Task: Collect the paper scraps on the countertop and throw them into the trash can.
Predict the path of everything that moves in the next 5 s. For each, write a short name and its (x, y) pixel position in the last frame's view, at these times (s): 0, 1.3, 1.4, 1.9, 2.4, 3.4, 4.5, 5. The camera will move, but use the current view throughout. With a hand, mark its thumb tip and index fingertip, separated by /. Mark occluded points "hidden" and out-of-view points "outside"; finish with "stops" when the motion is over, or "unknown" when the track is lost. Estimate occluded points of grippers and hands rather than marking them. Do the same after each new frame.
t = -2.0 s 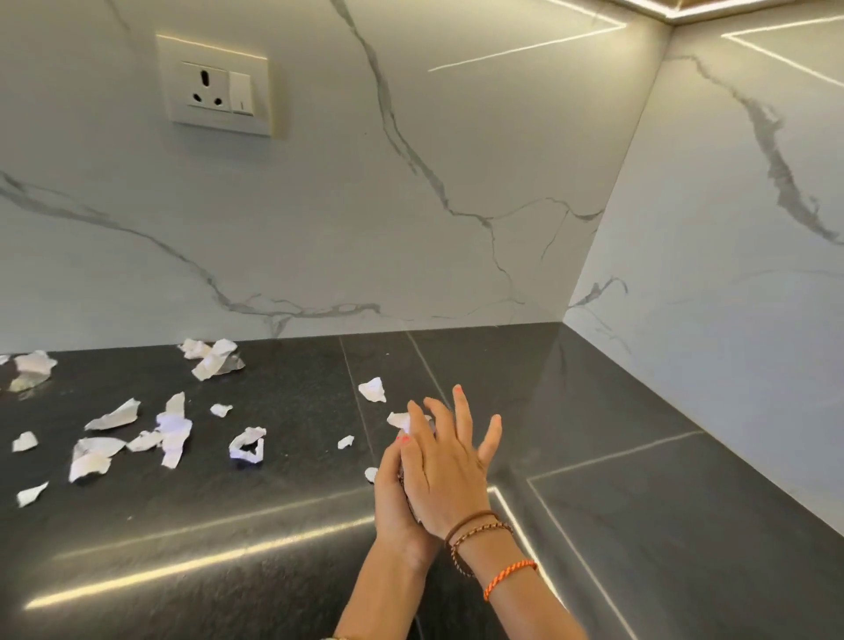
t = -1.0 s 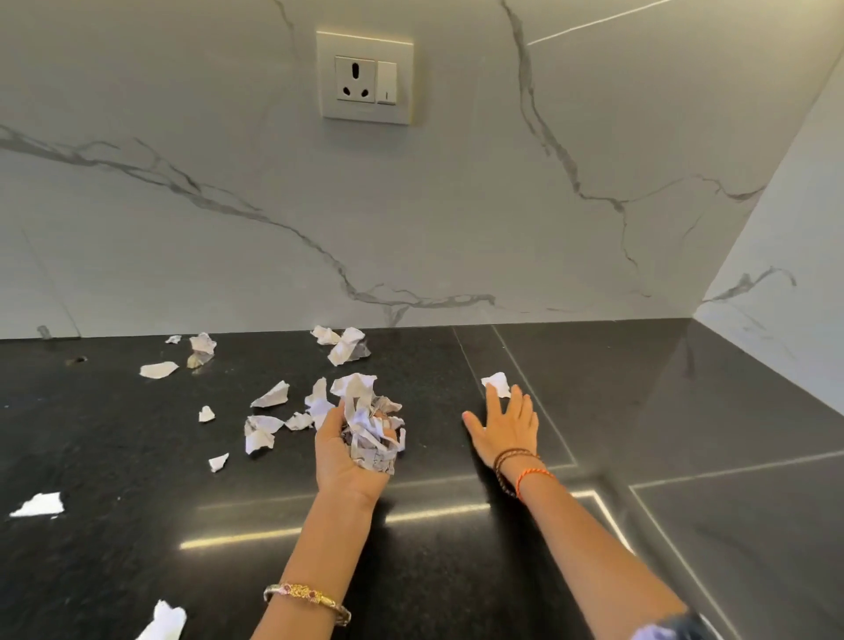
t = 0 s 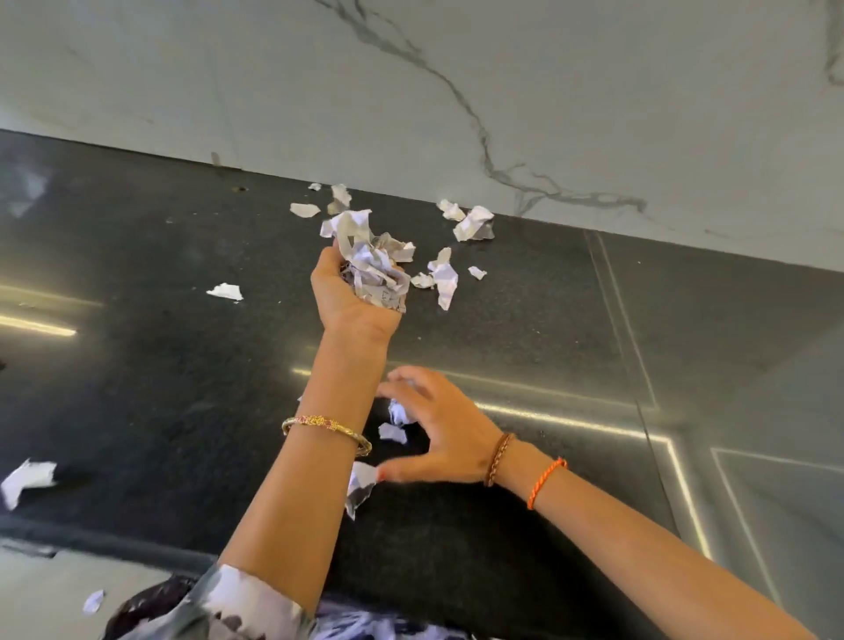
bunch of crumpled white paper scraps: (369, 264) (336, 354) (347, 363) (385, 405) (326, 498) outside outside outside
curled white paper scrap: (400, 412) hidden hidden (560, 409) (411, 524) hidden hidden hidden
left hand: (356, 243)/(365, 242) (330, 338)/(343, 327) (339, 347)/(352, 334) (382, 387)/(392, 382) (298, 458)/(337, 474) outside outside outside
right hand: (372, 474)/(367, 387) (423, 385)/(432, 396) (426, 383)/(436, 396) (540, 375)/(561, 407) (379, 437)/(417, 473) (124, 634)/outside outside (1, 477)/(22, 429)

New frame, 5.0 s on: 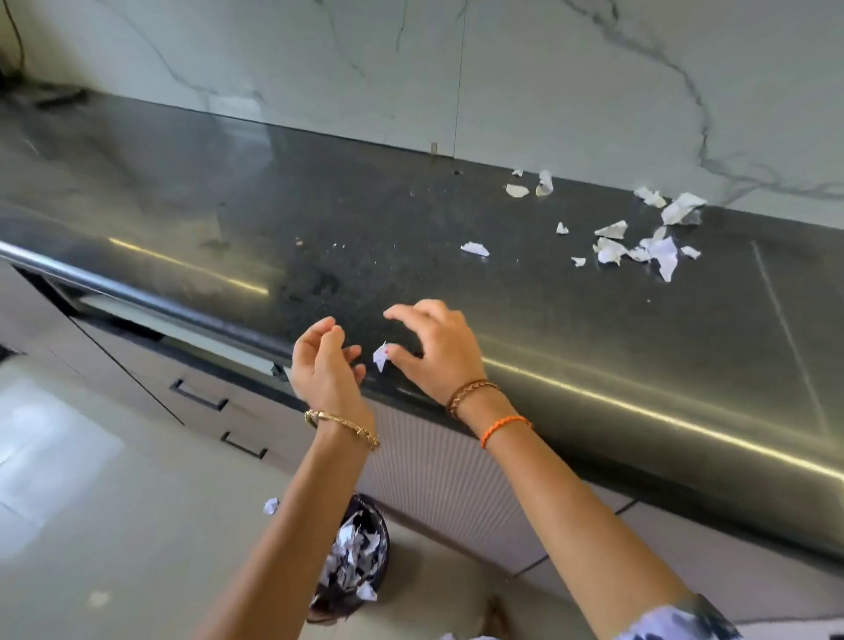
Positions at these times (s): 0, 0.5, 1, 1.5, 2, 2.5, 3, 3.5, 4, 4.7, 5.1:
crumpled white paper scrap: (381, 355) (457, 290) (518, 220) (530, 239) (536, 228) (523, 224) (526, 227) hidden hidden hidden hidden
pile of torn white paper scraps: (638, 248) (638, 248) (638, 248) (638, 248) (636, 267) (586, 249) (603, 227) (547, 218) (546, 229) (528, 228) (510, 224)
left hand: (336, 329)/(336, 317) (399, 290)/(404, 280) (479, 232)/(489, 229) (537, 221)/(548, 212) (549, 203)/(559, 198) (534, 197)/(541, 191) (538, 202)/(547, 195) (549, 194)/(570, 186) (556, 204)/(573, 196) (530, 200)/(525, 187) (513, 199)/(501, 186)
right hand: (385, 343)/(387, 316) (455, 279)/(455, 282) (516, 226)/(516, 209) (640, 196)/(644, 201) (650, 193)/(641, 219) (544, 246)/(559, 240) (604, 189)/(599, 205) (557, 181)/(549, 199) (561, 190)/(559, 173) (579, 231)/(598, 234) (527, 232)/(550, 218)

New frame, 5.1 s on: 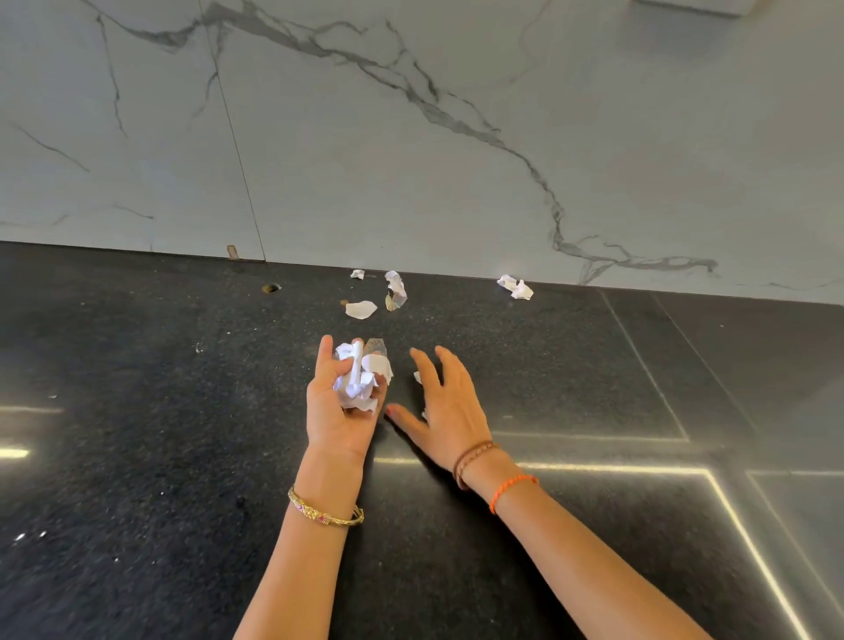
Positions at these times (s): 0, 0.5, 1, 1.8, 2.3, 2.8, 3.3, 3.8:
pile of torn white paper scraps: (361, 373) (365, 375) (395, 408) (377, 367) (374, 371) (376, 370) (350, 342) (306, 339)
small folded paper scrap: hidden hidden hidden (443, 442) (436, 408) (389, 339) hidden hidden
twisted white paper scrap: (514, 286) (514, 286) (514, 286) (514, 286) (514, 286) (514, 286) (508, 282) (390, 278)
left hand: (355, 357)/(335, 329) (358, 360)/(355, 337) (410, 378)/(401, 381) (373, 338)/(381, 328) (364, 341)/(367, 325) (366, 327)/(386, 325) (344, 309)/(351, 296) (296, 313)/(300, 298)
right hand: (386, 399)/(413, 354) (432, 350)/(449, 376) (369, 314)/(388, 357) (474, 294)/(466, 301) (428, 396)/(428, 397) (387, 349)/(385, 339) (482, 277)/(500, 271) (345, 283)/(374, 265)

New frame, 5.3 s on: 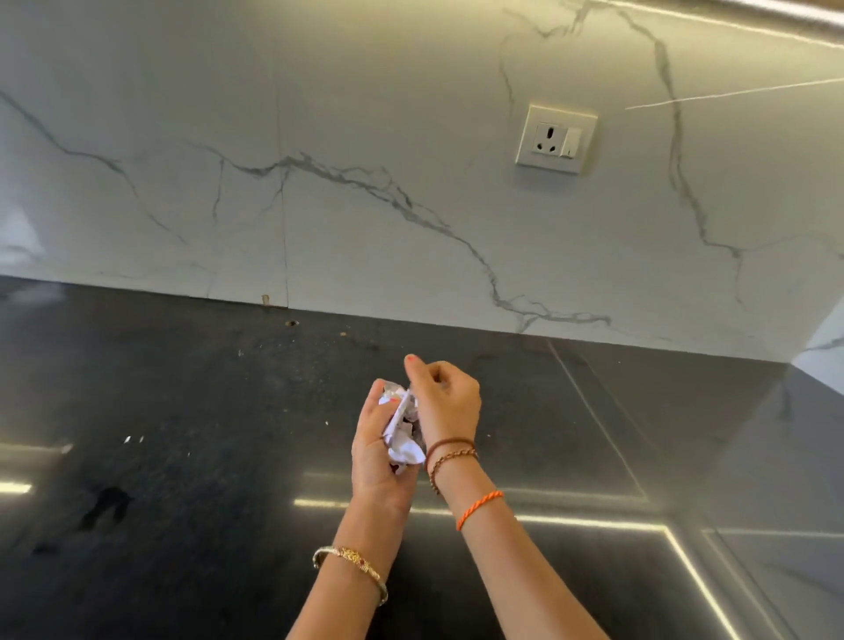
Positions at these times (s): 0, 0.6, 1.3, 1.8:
pile of torn white paper scraps: (402, 425) outside outside outside
left hand: (396, 389)/(401, 382) outside outside outside
right hand: (408, 356)/(415, 391) outside outside outside

